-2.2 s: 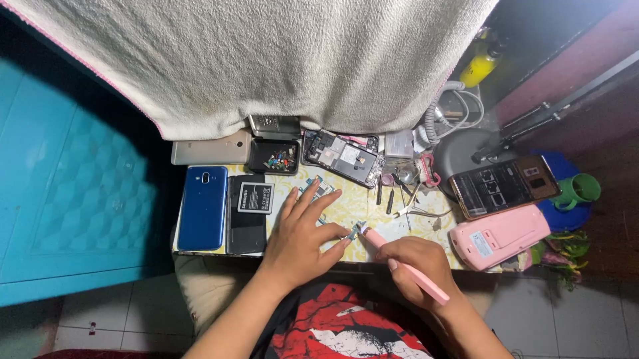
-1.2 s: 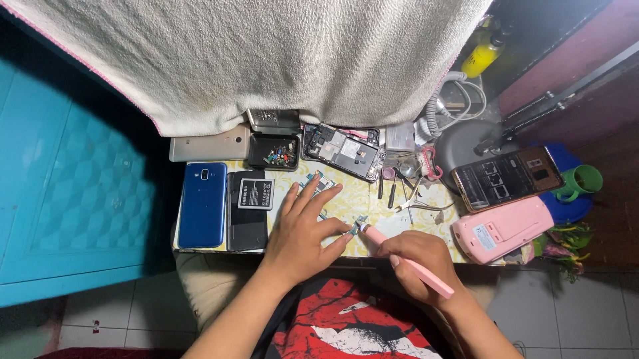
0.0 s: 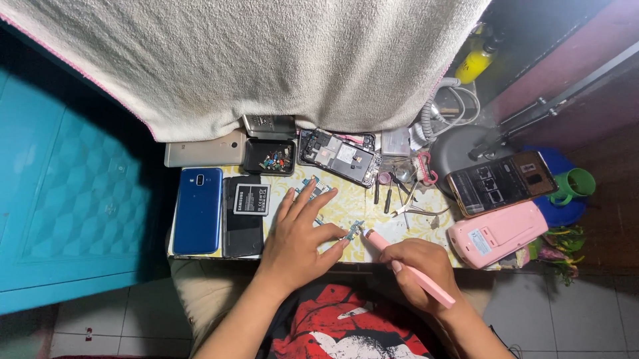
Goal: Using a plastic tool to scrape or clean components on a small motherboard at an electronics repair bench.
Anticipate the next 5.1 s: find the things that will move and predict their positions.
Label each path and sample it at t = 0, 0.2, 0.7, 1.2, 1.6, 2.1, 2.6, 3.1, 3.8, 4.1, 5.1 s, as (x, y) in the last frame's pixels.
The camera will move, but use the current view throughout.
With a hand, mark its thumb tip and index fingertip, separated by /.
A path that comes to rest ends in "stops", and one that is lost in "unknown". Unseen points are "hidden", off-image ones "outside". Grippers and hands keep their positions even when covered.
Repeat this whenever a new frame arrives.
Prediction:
right hand: (396, 261)/(385, 264) (397, 261)/(385, 264) (398, 263)/(385, 266) (400, 264)/(386, 267) (396, 264)/(383, 266) (396, 259)/(383, 259) (394, 247)/(381, 260) (395, 244)/(384, 255) (391, 244)/(380, 256) stops

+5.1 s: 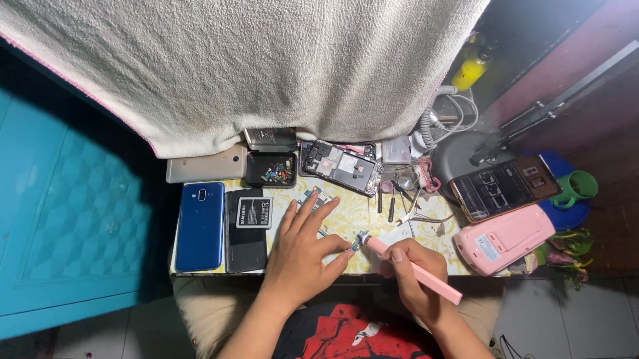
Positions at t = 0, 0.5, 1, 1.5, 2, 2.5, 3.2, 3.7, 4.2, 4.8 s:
pink pen-shaped plastic tool: (412, 268) (412, 271) (415, 269) (415, 271) (417, 271) (417, 271) (413, 266) (408, 277) (408, 276) (399, 271)
small blue-green phone motherboard: (324, 230) (324, 230) (325, 230) (324, 230) (324, 231) (325, 229) (333, 237) (337, 236) (337, 254) (336, 255)
left hand: (350, 252)/(345, 252) (351, 253)/(345, 251) (351, 253)/(344, 253) (350, 252)/(346, 251) (350, 252)/(346, 252) (351, 252)/(348, 251) (356, 248)/(338, 213) (344, 243)/(329, 211) (340, 263)/(330, 231) (350, 245)/(353, 211)
right hand: (395, 250)/(384, 263) (395, 253)/(384, 266) (398, 252)/(386, 263) (399, 253)/(387, 267) (399, 253)/(389, 267) (399, 253)/(389, 267) (394, 253)/(390, 232) (386, 258)/(390, 247) (386, 259)/(390, 248) (377, 249)/(386, 244)

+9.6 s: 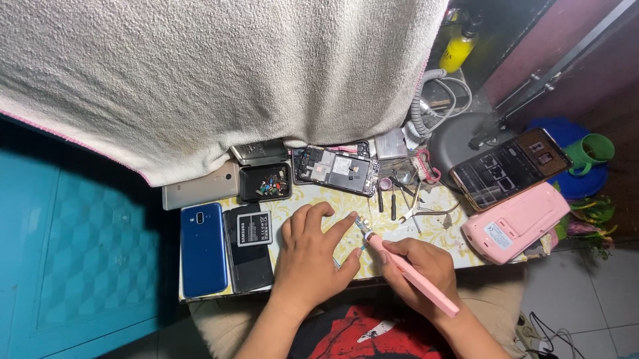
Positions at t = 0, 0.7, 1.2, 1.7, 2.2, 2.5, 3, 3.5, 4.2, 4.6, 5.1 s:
right hand: (385, 259)/(388, 249) (389, 253)/(395, 245) (391, 254)/(394, 246) (389, 256)/(394, 247) (390, 256)/(391, 247) (387, 255)/(389, 246) (390, 252)/(395, 246) (390, 254)/(394, 246) (393, 250)/(398, 246) stops

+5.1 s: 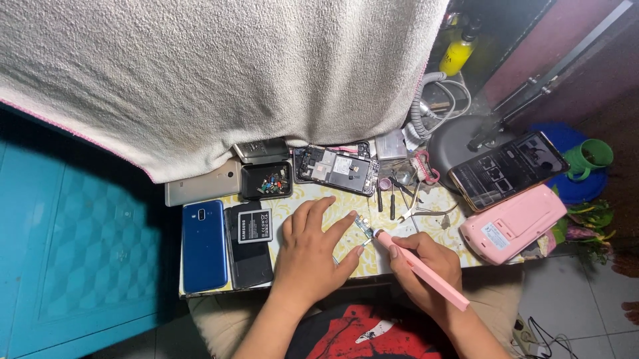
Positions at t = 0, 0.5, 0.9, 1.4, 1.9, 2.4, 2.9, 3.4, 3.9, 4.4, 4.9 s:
pink pen-shaped plastic tool: (420, 268) (423, 269) (422, 267) (419, 264) (416, 262) (415, 260) (421, 260) (423, 263) (422, 256) (423, 251) (422, 246)
left hand: (359, 249)/(353, 216) (360, 249)/(354, 215) (360, 249)/(354, 216) (359, 249)/(353, 217) (359, 249)/(354, 217) (359, 249)/(353, 216) (359, 248)/(353, 215) (359, 247)/(354, 214) (348, 246)/(355, 216) stops
right hand: (394, 252)/(397, 247) (395, 251)/(399, 246) (395, 250)/(397, 247) (392, 249)/(392, 245) (390, 248)/(389, 245) (389, 246)/(388, 241) (393, 245)/(392, 244) (395, 247)/(396, 244) (385, 249)/(379, 238) (388, 242)/(383, 235) (387, 237)/(380, 233)

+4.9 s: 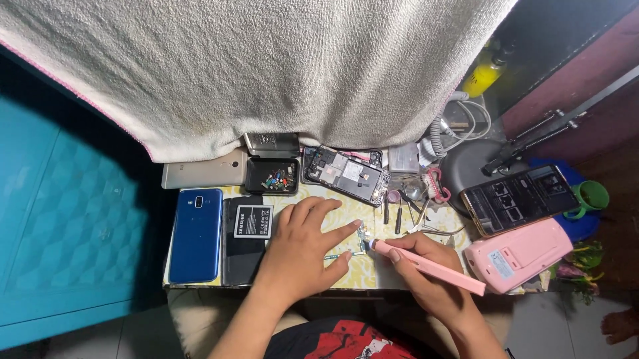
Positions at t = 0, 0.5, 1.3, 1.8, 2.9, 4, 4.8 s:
right hand: (392, 252)/(383, 247) (395, 250)/(387, 246) (399, 253)/(397, 257) (394, 253)/(394, 258) (397, 248)/(389, 250) (390, 248)/(385, 251) (396, 247)/(390, 251)

